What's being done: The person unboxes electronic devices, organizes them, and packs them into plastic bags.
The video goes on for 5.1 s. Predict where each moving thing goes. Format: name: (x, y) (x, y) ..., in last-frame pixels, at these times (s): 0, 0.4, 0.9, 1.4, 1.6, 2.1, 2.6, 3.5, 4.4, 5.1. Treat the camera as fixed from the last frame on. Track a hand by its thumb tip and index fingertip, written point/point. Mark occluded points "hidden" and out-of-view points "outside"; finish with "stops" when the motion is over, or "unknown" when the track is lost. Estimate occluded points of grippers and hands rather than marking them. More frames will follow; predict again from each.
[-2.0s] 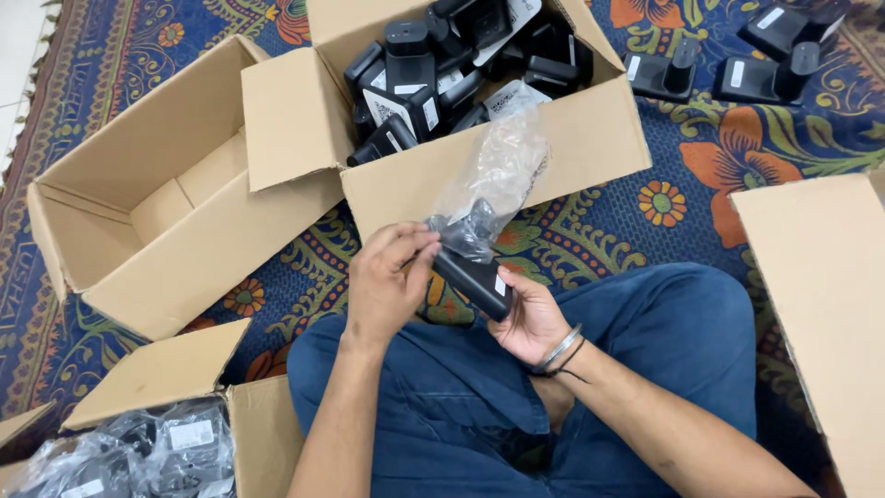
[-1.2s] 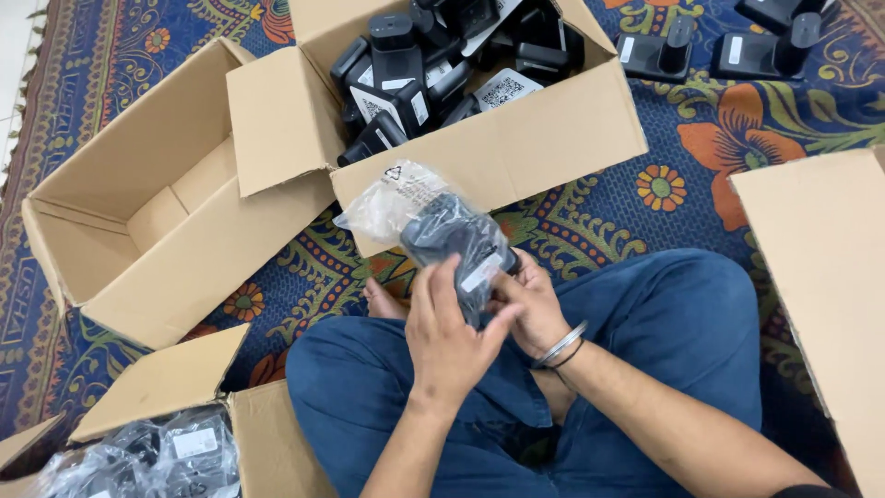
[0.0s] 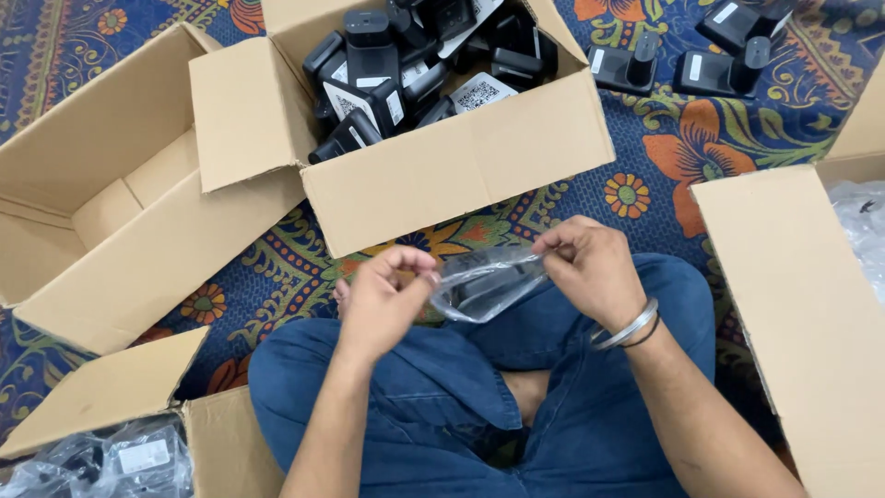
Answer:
black QR-code speaker device: (484, 284) (490, 277) (456, 260) (328, 325) (72, 463) outside outside outside stops
clear plastic bag: (484, 282) (490, 278) (456, 260) (329, 315) (60, 452) outside outside outside stops
left hand: (432, 282)/(434, 275) (482, 292)/(457, 311) (448, 270)/(422, 277) (323, 314)/(358, 298) (222, 401)/(217, 376) outside outside outside outside (814, 303)/(833, 293)
right hand: (553, 251)/(544, 245) (530, 273)/(536, 288) (472, 272)/(484, 249) (410, 314)/(386, 307) (280, 357)/(254, 311) outside outside outside/(117, 485) outside (808, 335)/(809, 331)

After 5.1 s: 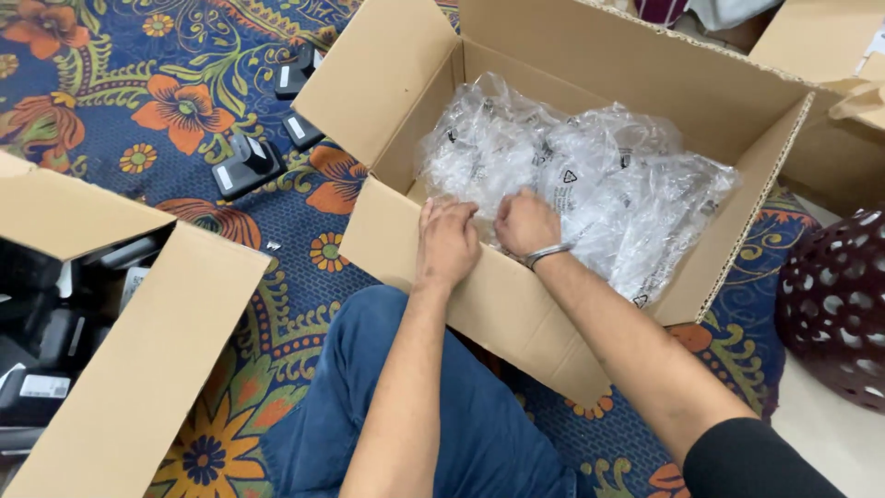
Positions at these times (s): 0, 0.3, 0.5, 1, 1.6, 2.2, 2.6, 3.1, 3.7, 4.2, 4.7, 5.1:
black QR-code speaker device: (9, 445) (9, 445) (9, 445) (9, 445) (9, 445) (9, 445) (9, 445) outside outside (190, 413) (239, 432) (229, 420)
clear plastic bag: hidden hidden (492, 170) (242, 254) (132, 485) (162, 488) outside outside outside outside outside (61, 458)
left hand: (467, 222)/(471, 205) (469, 230)/(467, 205) (446, 226)/(440, 207) (213, 310)/(163, 282) (114, 467)/(129, 475) outside outside outside outside (95, 479)/(113, 469) (144, 468)/(145, 466) (154, 469)/(148, 471)
right hand: (500, 230)/(502, 224) (496, 217)/(507, 180) (494, 203)/(498, 169) (294, 248)/(272, 241) outside/(122, 459) (169, 424)/(162, 417) outside/(11, 424) (23, 430)/(26, 422) outside (220, 388)/(215, 380) (234, 411)/(239, 405) (243, 396)/(248, 405)

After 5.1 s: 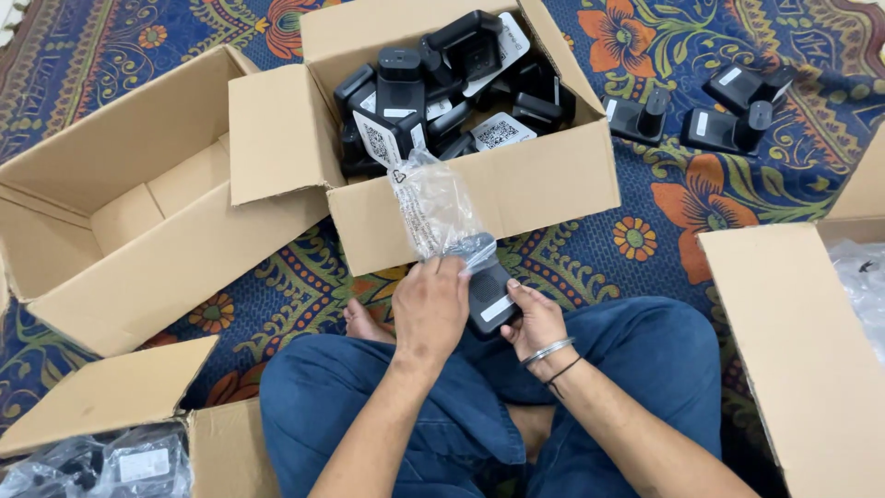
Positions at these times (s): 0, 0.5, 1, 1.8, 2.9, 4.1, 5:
black QR-code speaker device: (484, 284) (471, 261) (476, 264) (476, 261) (475, 298) (443, 313) outside
clear plastic bag: (440, 210) (461, 204) (476, 202) (471, 246) (476, 299) (447, 319) outside
left hand: (469, 274)/(462, 269) (439, 273)/(428, 277) (429, 262)/(417, 225) (484, 281)/(481, 275) (428, 310)/(427, 305) (427, 359)/(419, 340) (147, 481)/(152, 449)
right hand: (512, 281)/(506, 289) (511, 284)/(502, 283) (519, 277)/(502, 274) (503, 281)/(498, 265) (531, 281)/(526, 272) (469, 337)/(445, 301) (200, 481)/(149, 413)

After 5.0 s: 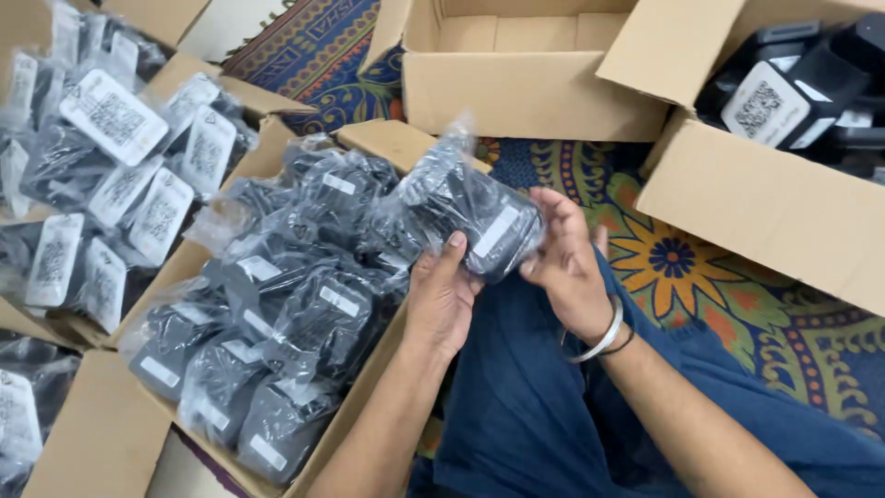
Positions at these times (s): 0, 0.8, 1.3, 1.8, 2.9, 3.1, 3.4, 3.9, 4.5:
black QR-code speaker device: (473, 214) (380, 221) (399, 230) stops
clear plastic bag: (463, 205) (380, 225) (396, 227) stops
clear plastic bag: hidden hidden hidden hidden hidden hidden outside outside (724, 244)
left hand: (465, 236)/(470, 218) (374, 269)/(348, 240) (478, 202)/(471, 185) outside outside outside outside outside (697, 253)/(693, 231)
right hand: (511, 268)/(536, 193) (380, 234)/(384, 183) (471, 181)/(478, 156) outside outside outside outside outside (749, 290)/(754, 278)

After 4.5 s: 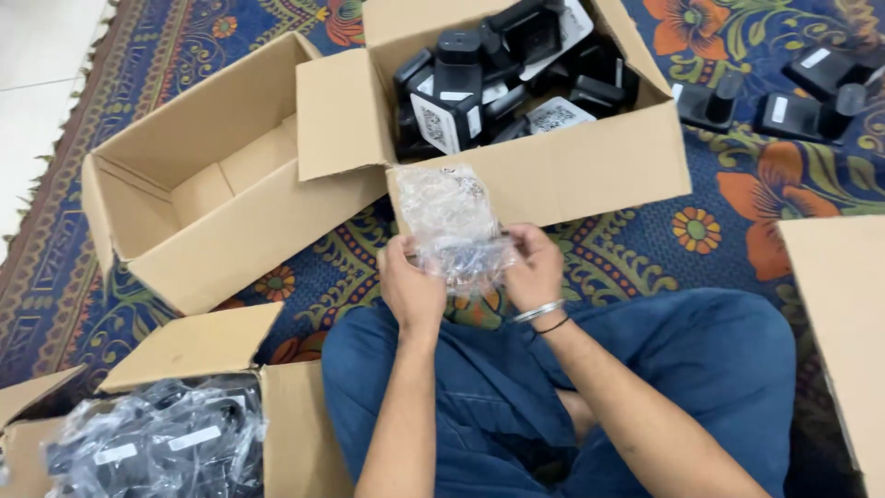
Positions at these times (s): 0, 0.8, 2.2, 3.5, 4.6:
black QR-code speaker device: (447, 122) (447, 128) (547, 310) (533, 333) (461, 282)
clear plastic bag: (454, 228) (364, 161) (509, 220) (488, 230) (382, 245)
left hand: (440, 248)/(426, 236) (364, 171)/(356, 159) (514, 258)/(519, 268) (488, 251)/(486, 244) (405, 258)/(414, 267)
right hand: (495, 246)/(493, 234) (437, 128)/(454, 92) (611, 265)/(548, 279) (567, 317)/(540, 310) (500, 281)/(486, 288)

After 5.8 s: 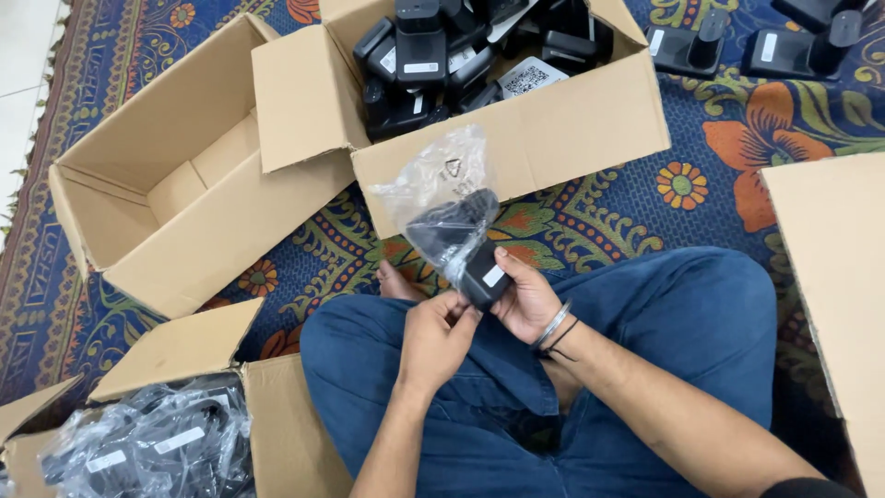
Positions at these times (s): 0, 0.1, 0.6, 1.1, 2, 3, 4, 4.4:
black QR-code speaker device: (462, 249) (459, 244) (440, 270) (452, 242) (455, 281) (504, 267) (483, 264) (451, 265)
clear plastic bag: (440, 201) (431, 194) (380, 264) (433, 224) (454, 277) (503, 253) (482, 272) (451, 257)
left hand: (472, 305)/(472, 301) (470, 303)/(469, 300) (466, 334)/(464, 334) (457, 284)/(456, 294) (441, 268)/(430, 276) (486, 256)/(490, 223) (469, 260)/(453, 251) (381, 276)/(429, 288)
right hand: (500, 247)/(483, 253) (501, 249)/(487, 249) (464, 284)/(469, 253) (497, 257)/(485, 244) (467, 314)/(477, 295) (553, 238)/(545, 240) (489, 274)/(495, 250) (493, 299)/(463, 279)

